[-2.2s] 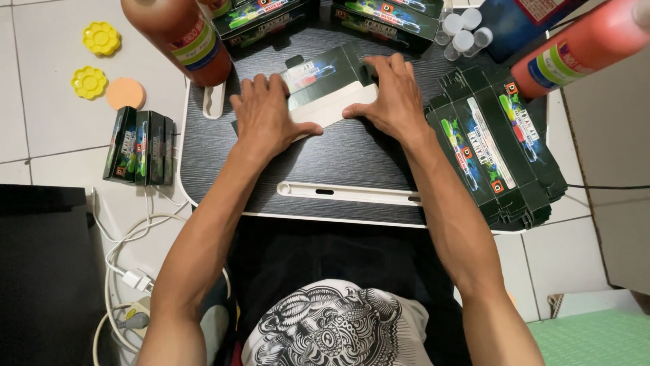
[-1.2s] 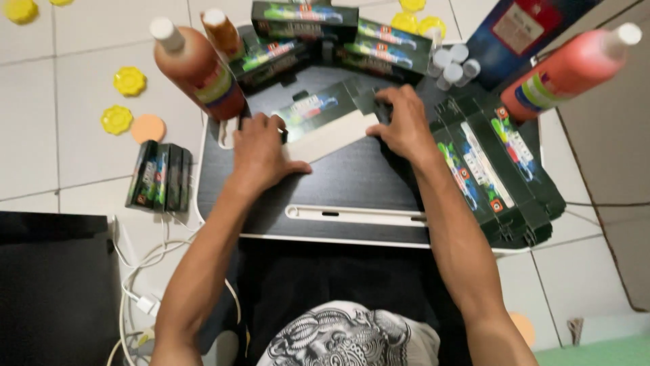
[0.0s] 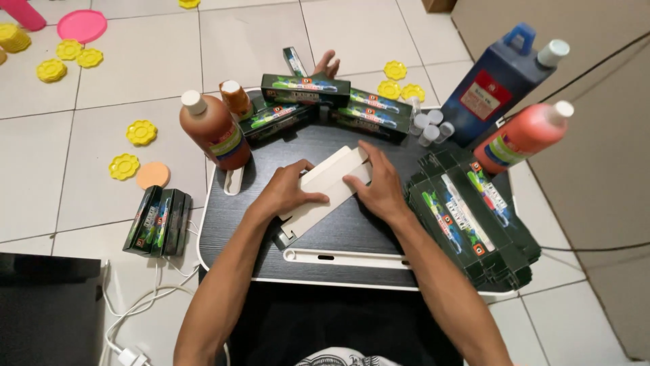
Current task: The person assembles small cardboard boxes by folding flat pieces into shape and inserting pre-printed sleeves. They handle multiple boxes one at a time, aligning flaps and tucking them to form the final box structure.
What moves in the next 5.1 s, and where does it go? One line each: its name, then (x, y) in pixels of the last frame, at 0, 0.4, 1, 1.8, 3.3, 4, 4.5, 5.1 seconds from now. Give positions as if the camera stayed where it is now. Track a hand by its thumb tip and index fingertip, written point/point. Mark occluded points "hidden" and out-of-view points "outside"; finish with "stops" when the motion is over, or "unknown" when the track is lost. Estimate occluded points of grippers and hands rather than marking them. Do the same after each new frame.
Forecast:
left hand: (330, 201)/(316, 175) (326, 207)/(307, 177) (332, 217)/(308, 185) (333, 216)/(309, 182) (340, 218)/(305, 186) (331, 230)/(308, 187) (323, 237)/(301, 191) (309, 249)/(292, 190)
right hand: (343, 176)/(359, 140) (344, 190)/(352, 162) (337, 212)/(350, 174) (340, 214)/(355, 175) (338, 213)/(353, 178) (348, 207)/(362, 169) (352, 204)/(364, 168) (359, 191)/(363, 165)

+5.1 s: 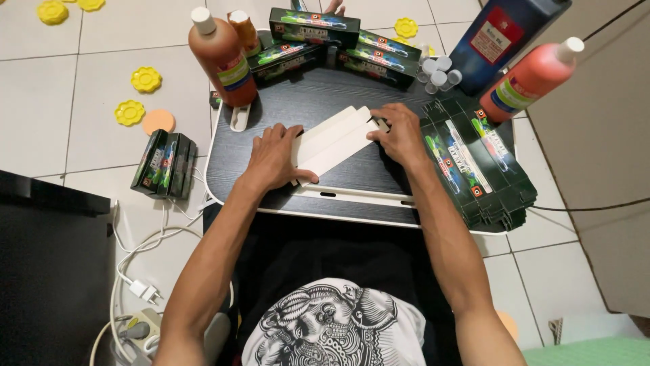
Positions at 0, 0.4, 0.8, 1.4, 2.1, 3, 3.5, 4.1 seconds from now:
flat printed cardboard box blank: (331, 143) (333, 139) (329, 124) (336, 114) (330, 123) (340, 151) (338, 161) (332, 156)
left hand: (315, 185)/(300, 128) (322, 145)/(312, 126) (313, 130)/(303, 115) (338, 153)/(332, 116) (313, 154)/(323, 146) (322, 123)/(324, 108) (316, 131)/(315, 135) (340, 156)/(327, 129)
right hand: (366, 136)/(371, 110) (367, 136)/(380, 103) (364, 126)/(381, 86) (371, 114)/(389, 83) (362, 122)/(371, 100) (365, 117)/(364, 102) (361, 132)/(359, 133) (350, 148)/(335, 133)

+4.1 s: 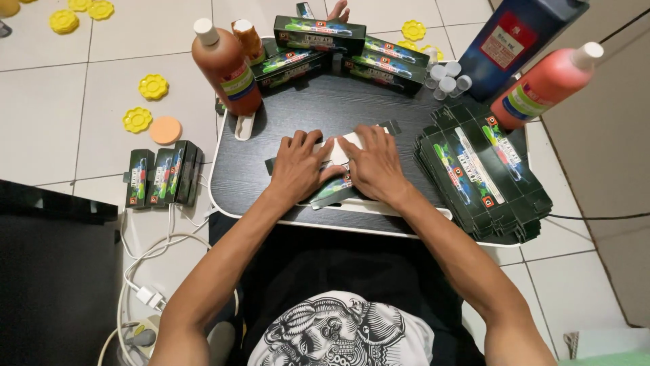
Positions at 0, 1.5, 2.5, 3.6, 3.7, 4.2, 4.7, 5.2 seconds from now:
flat printed cardboard box blank: (337, 168) (338, 169) (339, 167) (366, 131) (366, 140) (352, 162) stops
left hand: (345, 167)/(332, 140) (328, 139)/(338, 135) (334, 133)/(329, 138) (388, 177)/(373, 153) (348, 129)/(334, 112) (322, 117)/(319, 107) (323, 124)/(322, 113) (324, 126)/(325, 115)
right hand: (356, 159)/(340, 144) (366, 133)/(367, 124) (361, 129)/(365, 128) (370, 124)/(375, 131) (377, 125)/(380, 124) (367, 139)/(376, 121) (369, 138)/(381, 107) (370, 137)/(385, 100)

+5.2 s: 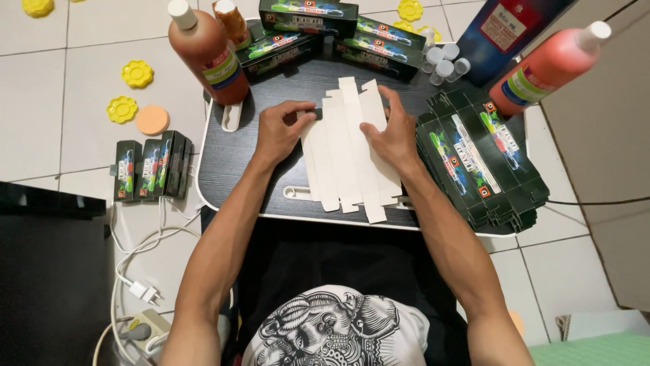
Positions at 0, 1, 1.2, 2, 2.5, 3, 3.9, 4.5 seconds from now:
flat printed cardboard box blank: (347, 150) (339, 153) (338, 153) (340, 158) stops
left hand: (314, 115)/(315, 103) (317, 118)/(313, 107) (319, 119)/(312, 101) (314, 113)/(313, 110) (313, 119)/(313, 101) (324, 117)/(307, 88) (332, 136)/(326, 131) (328, 136)/(320, 126)
right hand: (363, 125)/(378, 86) (322, 147)/(337, 111) (322, 146)/(337, 110) (322, 151)/(335, 116) (322, 153)/(333, 120) (321, 156)/(332, 123) (325, 148)/(328, 124) (325, 146)/(331, 123)

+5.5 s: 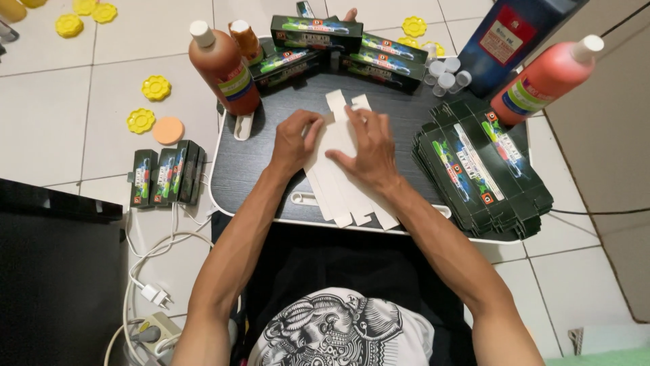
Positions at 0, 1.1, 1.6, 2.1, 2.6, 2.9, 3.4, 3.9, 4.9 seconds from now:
flat printed cardboard box blank: (347, 163) (346, 160) (345, 161) (345, 170) (347, 181) stops
left hand: (323, 120)/(322, 120) (325, 122)/(320, 126) (323, 120)/(316, 107) (328, 128)/(308, 88) (336, 139)/(336, 135) (348, 152)/(339, 143) (356, 158)/(339, 145) (353, 154)/(346, 141) (349, 152)/(345, 144)
right hand: (325, 151)/(347, 106) (351, 124)/(361, 104) (354, 125)/(361, 107) (350, 132)/(358, 109) (351, 139)/(354, 129) (357, 146)/(347, 128) (362, 143)/(343, 135) (359, 137)/(348, 134) (355, 138)/(350, 134)

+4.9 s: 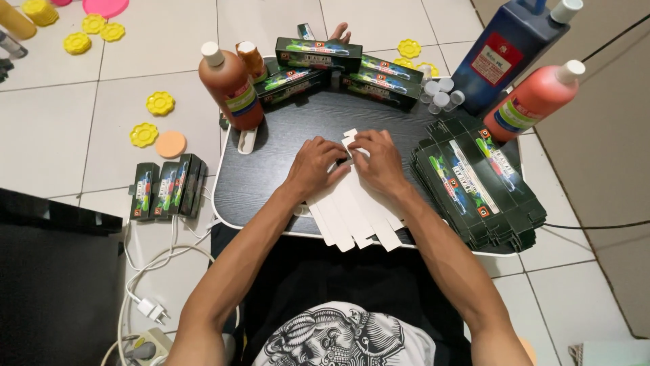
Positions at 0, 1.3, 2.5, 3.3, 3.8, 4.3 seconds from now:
left hand: (349, 166)/(345, 159) (305, 124)/(306, 110) (343, 145)/(338, 147) (345, 152)/(334, 156) (343, 153)/(339, 139) (339, 130)/(342, 119)
right hand: (355, 153)/(350, 149) (349, 153)/(350, 141) (349, 159)/(350, 138) (350, 157)/(347, 144) (352, 156)/(354, 137) (352, 143)/(351, 132)

